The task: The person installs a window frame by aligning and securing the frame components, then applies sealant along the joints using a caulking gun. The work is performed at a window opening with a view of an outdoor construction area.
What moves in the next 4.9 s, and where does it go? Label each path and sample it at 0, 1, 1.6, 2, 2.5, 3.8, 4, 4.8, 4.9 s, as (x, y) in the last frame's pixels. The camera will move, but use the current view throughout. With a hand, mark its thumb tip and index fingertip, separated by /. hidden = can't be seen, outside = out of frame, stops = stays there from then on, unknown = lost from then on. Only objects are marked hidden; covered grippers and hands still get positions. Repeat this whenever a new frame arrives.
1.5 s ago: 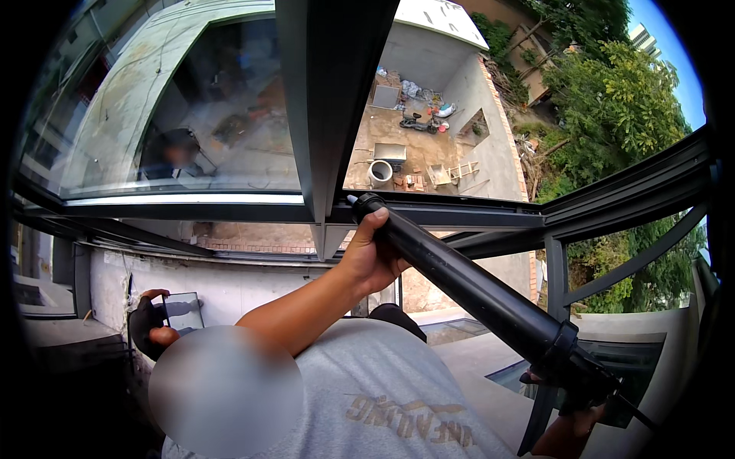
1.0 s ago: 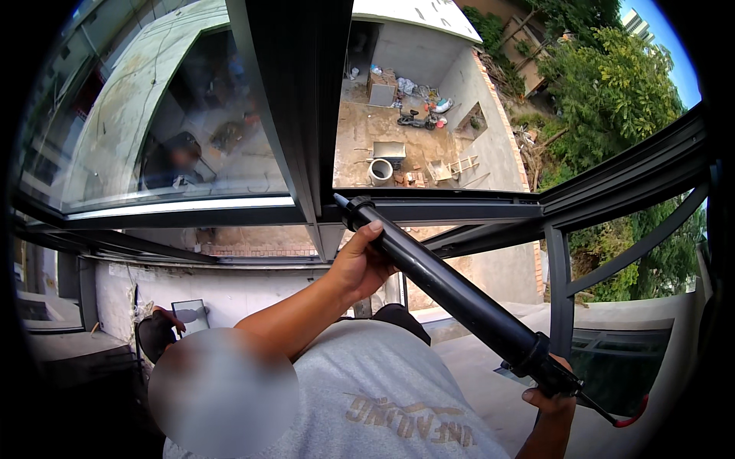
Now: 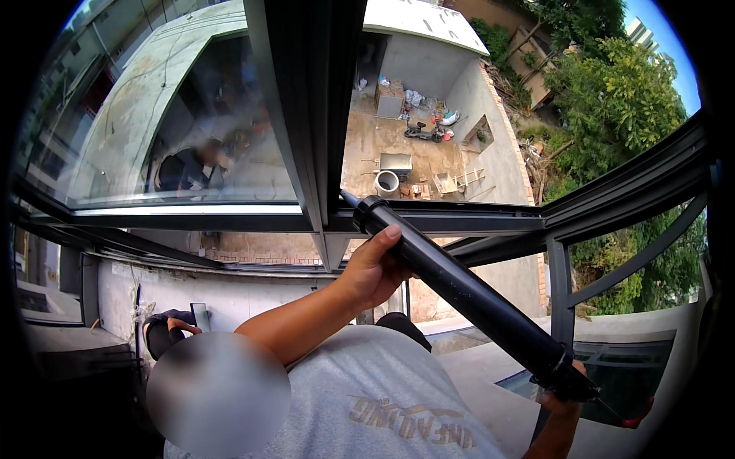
black caulking gun: (477, 298) (655, 171) (704, 172) (711, 212) (660, 223) (668, 272) (670, 270) (675, 275) (675, 276)
right hand: (544, 395)/(550, 369) (640, 369)/(641, 331) (615, 376)/(624, 329) (579, 419)/(569, 403) (530, 388)/(564, 353) (586, 368)/(577, 365) (594, 361)/(588, 358) (610, 359)/(624, 337) (611, 362)/(626, 338)

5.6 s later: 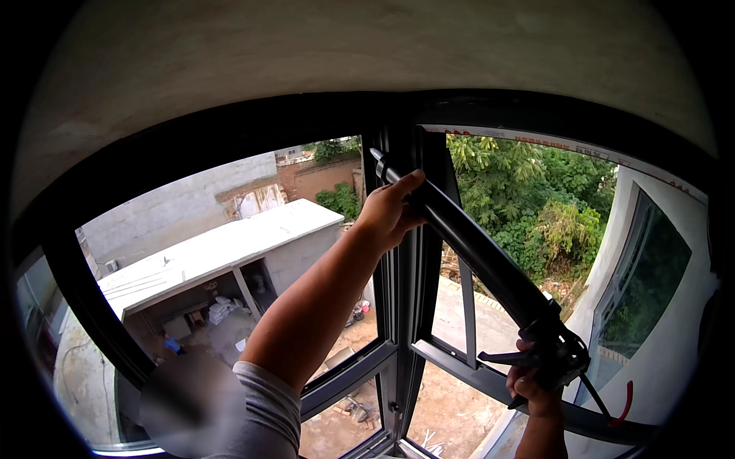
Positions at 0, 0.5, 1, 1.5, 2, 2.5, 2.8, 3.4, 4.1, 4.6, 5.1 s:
black caulking gun: (485, 259) (476, 253) (479, 246) (490, 241) (476, 284) (446, 356) (440, 370) (462, 353) (465, 357) (464, 352) (464, 348)
left hand: (414, 172)/(425, 187) (407, 165)/(425, 177) (408, 165)/(424, 172) (408, 165)/(428, 168) (407, 214)/(428, 218) (404, 294)/(410, 300) (398, 314)/(399, 317) (410, 313)/(413, 322) (413, 321)/(422, 325) (409, 324)/(422, 327) (407, 323)/(424, 326)
right hand: (513, 383)/(523, 345) (501, 383)/(505, 351) (508, 377)/(511, 348) (525, 362)/(525, 343) (510, 405)/(515, 391) (482, 448)/(485, 447) outside/(488, 439) (576, 429)/(541, 408) (535, 437)/(531, 406) (535, 416)/(525, 395) (536, 405)/(529, 385)

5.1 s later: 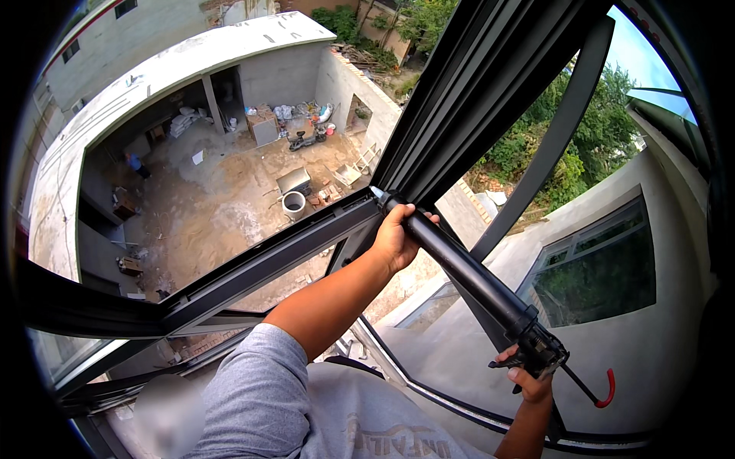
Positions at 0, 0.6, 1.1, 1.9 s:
black caulking gun: (470, 272) (484, 265) (571, 230) (584, 229)
left hand: (410, 204)/(426, 213) (418, 189)/(438, 200) (479, 135)/(488, 145) (542, 89)/(539, 97)
right hand: (513, 374)/(515, 349) (531, 377)/(534, 353) (604, 393)/(602, 379) (537, 415)/(571, 363)

